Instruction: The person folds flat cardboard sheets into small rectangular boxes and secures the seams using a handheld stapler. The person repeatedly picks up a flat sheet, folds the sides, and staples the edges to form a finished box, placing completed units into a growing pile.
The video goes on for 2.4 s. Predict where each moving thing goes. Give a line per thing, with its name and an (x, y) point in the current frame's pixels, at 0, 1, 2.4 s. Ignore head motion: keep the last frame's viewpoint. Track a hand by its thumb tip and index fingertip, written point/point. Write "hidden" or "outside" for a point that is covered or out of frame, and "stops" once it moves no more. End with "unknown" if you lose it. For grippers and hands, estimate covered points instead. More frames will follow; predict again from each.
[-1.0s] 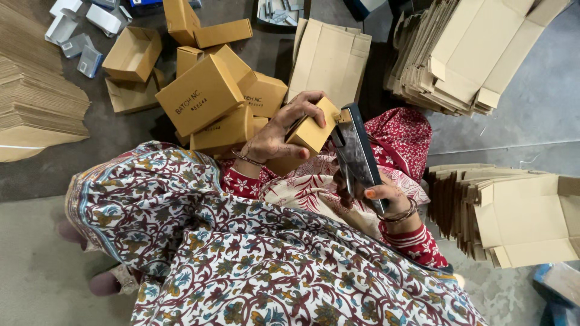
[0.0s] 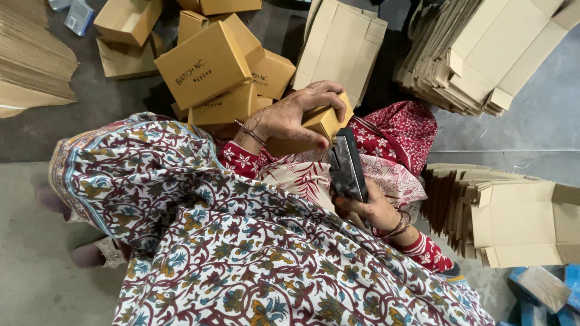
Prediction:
small brown cardboard box: (313, 125) (213, 82) (213, 82)
black and silver handheld stapler: (349, 168) (392, 87) hidden
left hand: (326, 151)/(337, 118) (284, 43)/(276, 35) (294, 68)/(300, 60)
right hand: (340, 204)/(333, 191) (369, 107)/(368, 89) (352, 72)/(374, 51)

